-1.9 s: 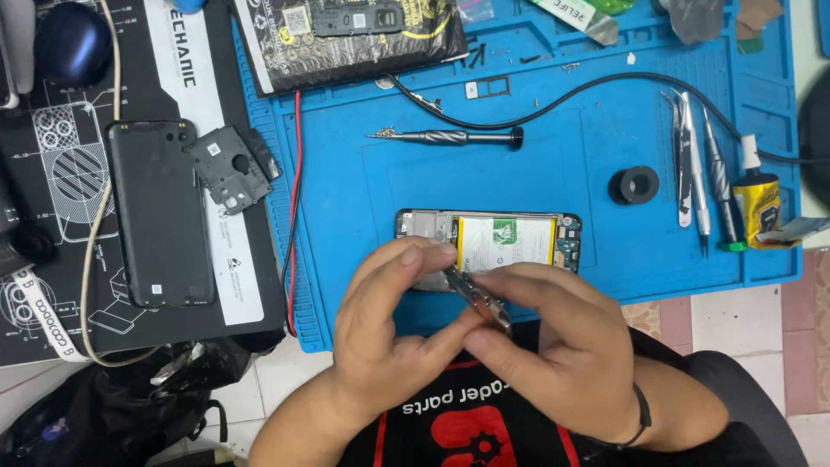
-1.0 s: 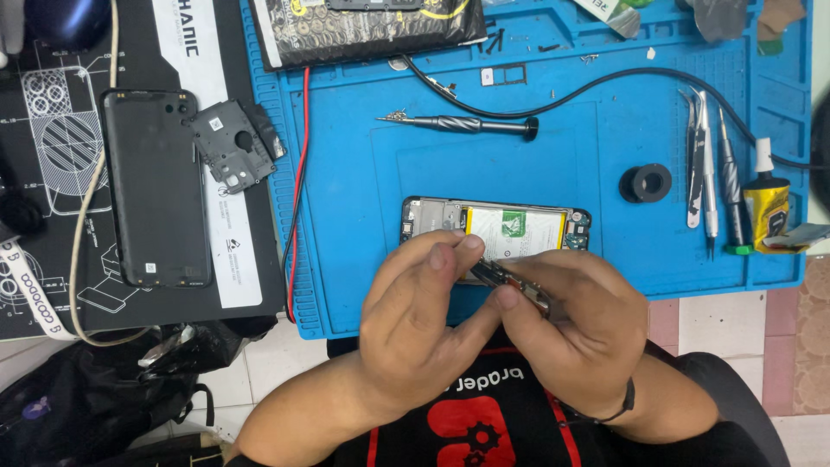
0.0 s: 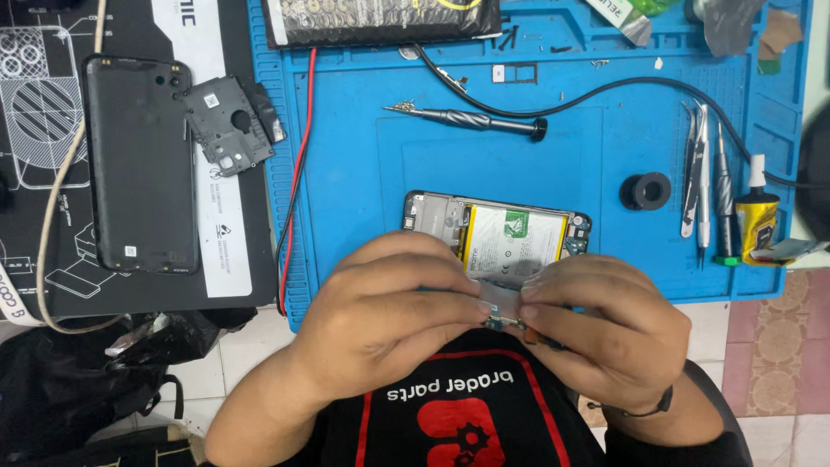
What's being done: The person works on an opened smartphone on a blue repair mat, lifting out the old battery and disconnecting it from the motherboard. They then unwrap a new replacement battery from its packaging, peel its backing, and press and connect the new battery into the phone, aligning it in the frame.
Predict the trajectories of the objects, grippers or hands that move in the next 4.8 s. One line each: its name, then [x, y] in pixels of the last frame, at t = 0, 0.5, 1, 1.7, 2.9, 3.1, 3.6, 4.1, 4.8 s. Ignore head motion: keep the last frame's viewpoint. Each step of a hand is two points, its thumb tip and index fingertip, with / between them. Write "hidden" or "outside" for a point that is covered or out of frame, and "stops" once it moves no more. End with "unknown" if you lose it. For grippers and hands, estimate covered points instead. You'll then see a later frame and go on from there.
motherboard with copper foil: [508, 311] [516, 303] [513, 253] [348, 160] [337, 169] stops
tiny flex cable: hidden hidden hidden hidden [466, 326] [467, 306] [472, 306] [451, 286] [445, 277]
left hand: [472, 331]/[479, 307] [458, 320]/[454, 297] [461, 288]/[452, 259] [336, 200]/[319, 199] [459, 341]/[459, 249] [465, 335]/[445, 235] [457, 334]/[411, 278] [431, 303]/[426, 250] [436, 286]/[424, 225]
right hand: [514, 326]/[535, 306] [496, 319]/[526, 292] [502, 273]/[518, 241] [532, 118]/[538, 81] [499, 352]/[477, 333] [497, 307]/[502, 262] [500, 326]/[505, 306] [482, 308]/[466, 292] [478, 302]/[462, 282]

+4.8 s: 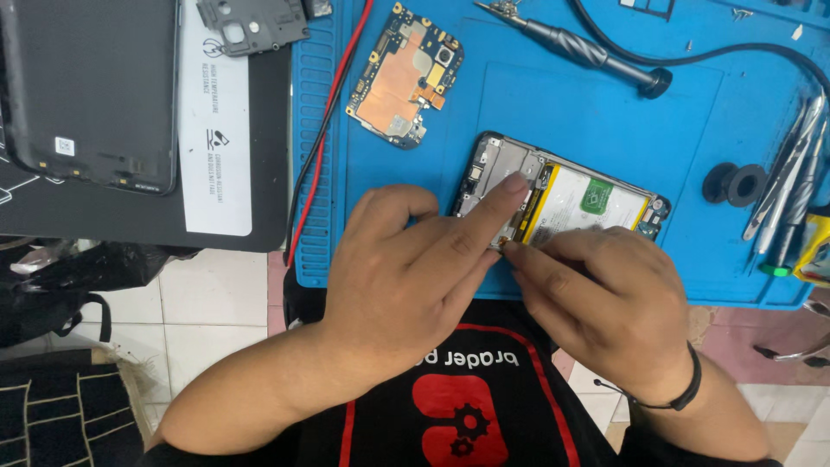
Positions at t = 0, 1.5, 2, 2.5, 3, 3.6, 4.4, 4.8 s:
left hand: [493, 252]/[516, 176] [491, 259]/[512, 196] [489, 253]/[513, 191] [489, 257]/[511, 189] [486, 264]/[504, 189] [481, 257]/[504, 185] [494, 261]/[507, 213] [491, 262]/[495, 244]
right hand: [525, 274]/[516, 250] [519, 285]/[508, 245] [513, 291]/[507, 243] [516, 298]/[512, 246] [514, 309]/[507, 246] [548, 270]/[561, 258] [523, 259]/[543, 260] [518, 254]/[537, 262]

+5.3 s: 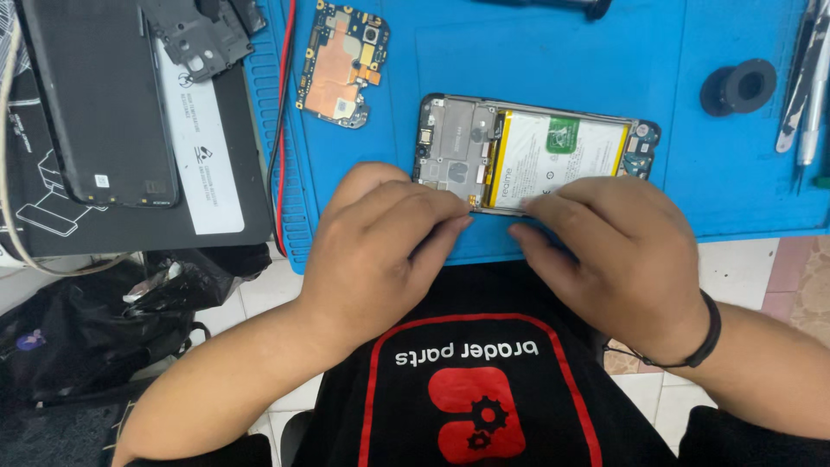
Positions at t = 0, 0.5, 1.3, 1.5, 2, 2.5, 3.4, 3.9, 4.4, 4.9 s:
opened smartphone with battery: [534, 160] [534, 161] [560, 116] [558, 115] [560, 109] [574, 96] [560, 103] [559, 93] [501, 158] [501, 158]
left hand: [463, 224]/[459, 209] [445, 242]/[441, 205] [467, 154]/[511, 124] [467, 160]/[508, 127] [455, 146]/[500, 106] [472, 127]/[496, 80] [461, 164]/[509, 128] [463, 164]/[509, 120] [424, 234]/[418, 203] [422, 247]/[392, 232]
right hand: [521, 234]/[535, 205] [546, 223]/[549, 118] [586, 172]/[567, 142] [591, 173]/[564, 142] [589, 147]/[588, 119] [589, 157]/[531, 112] [593, 175]/[573, 144] [594, 159]/[579, 123] [568, 213]/[549, 192] [469, 172]/[475, 104]

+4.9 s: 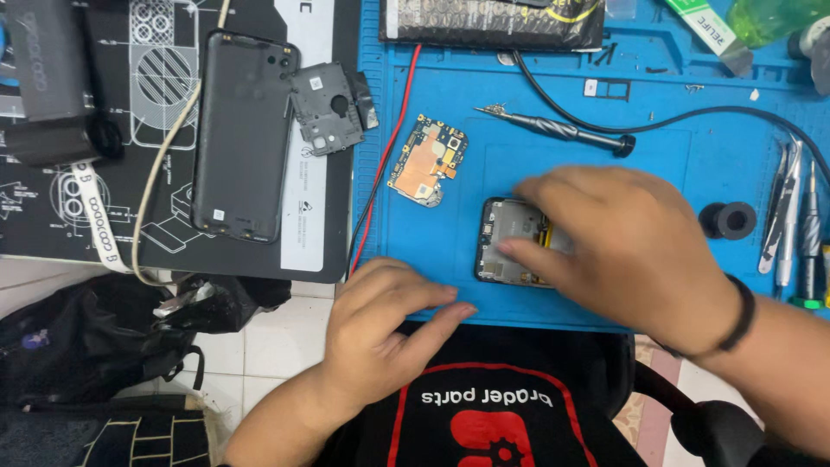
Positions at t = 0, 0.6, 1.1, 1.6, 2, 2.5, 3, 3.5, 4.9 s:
motherboard with copper foil: [427, 161] [463, 210] [504, 194] [501, 239] [505, 240] [507, 238] [505, 238] [509, 239] [511, 241]
left hand: [467, 310]/[447, 294] [414, 216]/[391, 134] [471, 260]/[444, 216] [472, 301]/[439, 250] [477, 295]/[455, 257] [481, 286]/[463, 263] [480, 288]/[467, 266] [483, 286]/[473, 267] [492, 307]/[483, 270]
right hand: [513, 254]/[526, 202] [497, 263]/[445, 160] [563, 179]/[555, 153] [491, 209]/[482, 200] [493, 213]/[484, 211] [490, 209]/[483, 207] [503, 205]/[488, 194] [506, 205]/[490, 193] [514, 213]/[505, 180]

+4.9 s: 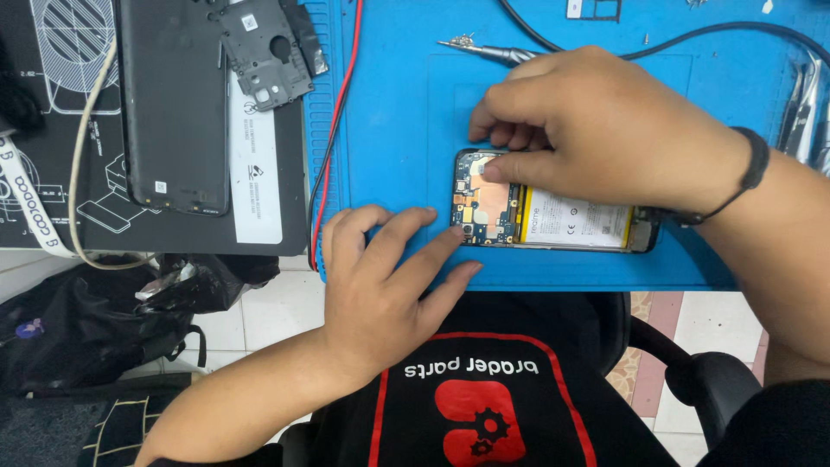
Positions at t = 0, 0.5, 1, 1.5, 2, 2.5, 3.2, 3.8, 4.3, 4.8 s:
left hand: [470, 271]/[457, 232] [479, 286]/[460, 222] [490, 316]/[491, 194] [460, 254]/[443, 148] [471, 253]/[438, 157] [477, 245]/[423, 144] [461, 246]/[417, 140] [470, 253]/[409, 133] [508, 303]/[480, 177] [507, 309]/[477, 181]
right hand: [489, 167]/[478, 131] [546, 214]/[531, 177] [527, 299]/[511, 210] [517, 203]/[503, 174] [503, 184]/[459, 158] [492, 200]/[483, 179] [491, 222]/[463, 190] [492, 219]/[455, 151] [516, 220]/[513, 141] [576, 175]/[570, 138]

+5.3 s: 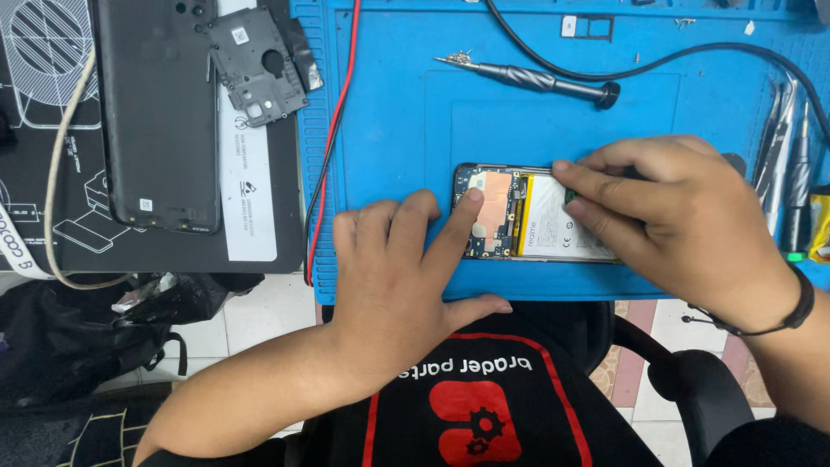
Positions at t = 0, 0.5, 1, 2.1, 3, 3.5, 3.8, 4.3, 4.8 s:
opened smartphone with battery: [552, 214] [552, 214] [552, 214] [552, 214] [552, 214] [546, 203] [494, 183] [460, 188] [443, 194]
motherboard with copper foil: [488, 213] [488, 213] [488, 213] [488, 213] [488, 213] [482, 185] [467, 123] [448, 118] [412, 133]
left hand: [500, 313]/[476, 198] [503, 311]/[477, 196] [507, 310]/[477, 196] [507, 308]/[478, 197] [508, 309]/[477, 195] [464, 277]/[350, 154] [506, 219]/[495, 154] [468, 214]/[461, 152] [428, 206]/[487, 169]
right hand: [573, 213]/[557, 173] [514, 175]/[524, 159] [506, 173]/[536, 163] [502, 171]/[531, 171] [518, 189]/[524, 144] [555, 260]/[574, 150] [506, 258]/[553, 163] [506, 261]/[525, 167] [508, 201]/[523, 191]

